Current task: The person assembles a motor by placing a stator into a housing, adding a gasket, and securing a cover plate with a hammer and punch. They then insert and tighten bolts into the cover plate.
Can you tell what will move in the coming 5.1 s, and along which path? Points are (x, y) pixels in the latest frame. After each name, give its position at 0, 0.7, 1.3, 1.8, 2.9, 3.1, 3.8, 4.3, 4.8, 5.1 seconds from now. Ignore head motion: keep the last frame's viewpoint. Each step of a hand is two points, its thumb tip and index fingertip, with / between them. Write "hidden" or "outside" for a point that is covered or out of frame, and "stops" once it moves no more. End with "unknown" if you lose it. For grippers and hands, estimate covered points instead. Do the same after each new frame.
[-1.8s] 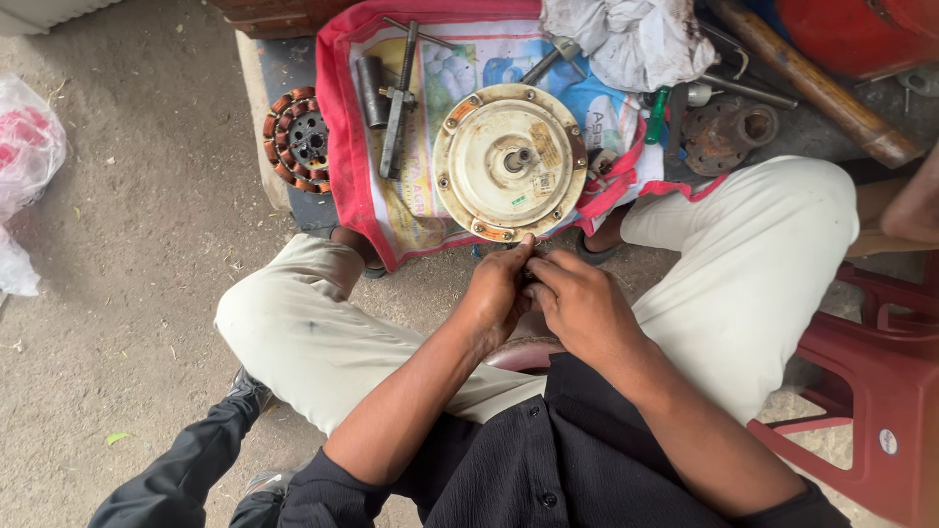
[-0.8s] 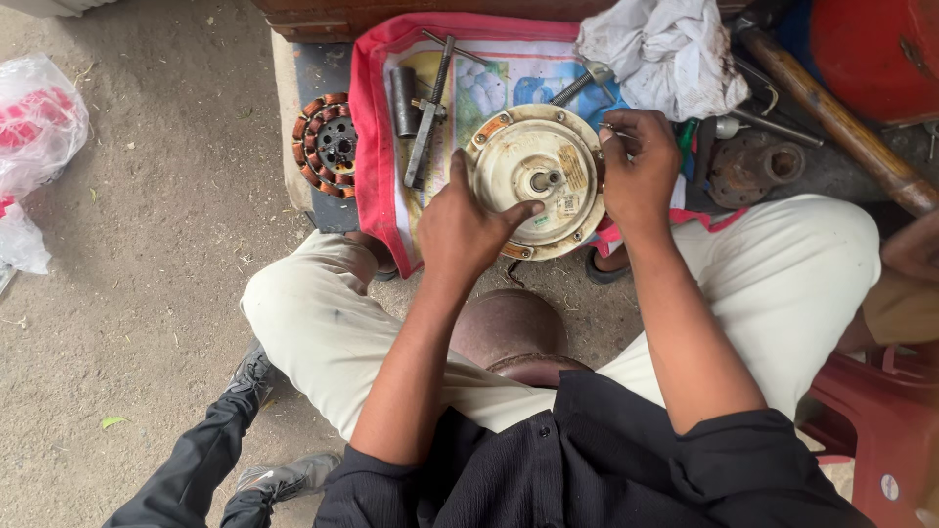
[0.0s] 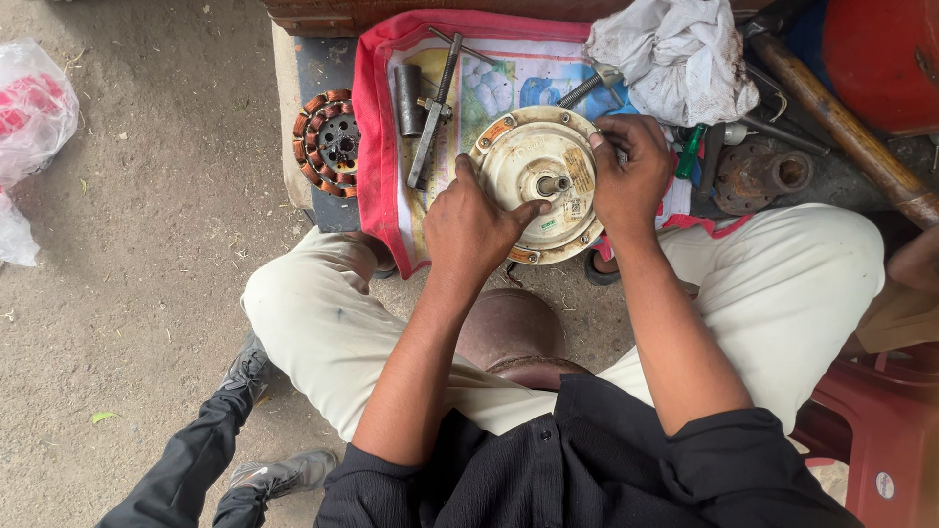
left hand: (548, 214)/(456, 157) (557, 215)/(453, 147) (556, 212)/(457, 149) (556, 212)/(458, 149) (556, 210)/(464, 150) (555, 210)/(460, 149) (556, 211)/(470, 155) (547, 208)/(468, 158) (531, 194)/(465, 156) (531, 193)/(467, 154)
right hand: (596, 138)/(600, 127) (596, 130)/(597, 115) (577, 124)/(575, 113) (577, 124)/(573, 113) (560, 115)/(581, 106) (569, 116)/(583, 112) stops

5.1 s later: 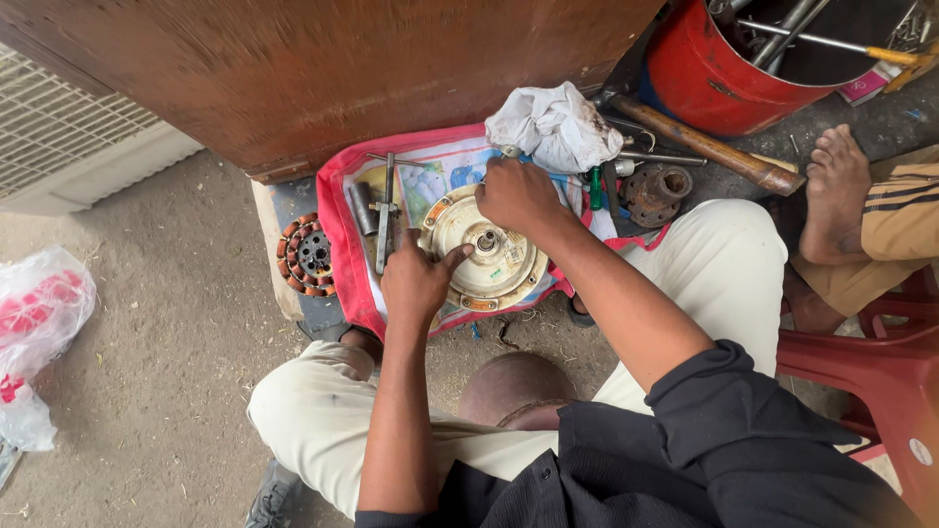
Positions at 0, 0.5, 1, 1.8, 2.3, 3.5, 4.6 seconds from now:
left hand: (472, 250)/(417, 235) (473, 250)/(419, 238) (471, 249)/(418, 238) (504, 319)/(514, 311) (509, 312)/(529, 310) (509, 287)/(519, 298) (508, 286)/(518, 303)
right hand: (487, 185)/(498, 183) (488, 187)/(498, 184) (490, 182)/(497, 176) (507, 335)/(500, 309) (534, 350)/(528, 335) (550, 283)/(545, 273) (543, 283)/(539, 272)

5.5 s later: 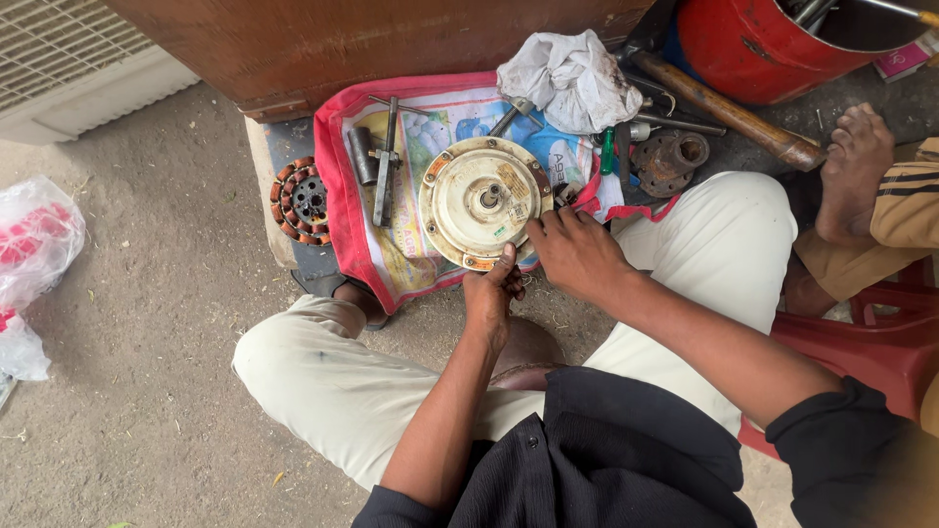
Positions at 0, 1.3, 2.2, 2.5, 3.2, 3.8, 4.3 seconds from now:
left hand: (509, 246)/(514, 260) (406, 235)/(403, 237) (433, 232)/(424, 230) (435, 232)/(428, 229) stops
right hand: (550, 247)/(542, 233) (538, 245)/(541, 228) (536, 246)/(538, 229) (529, 249)/(551, 237) (545, 257)/(563, 247) stops

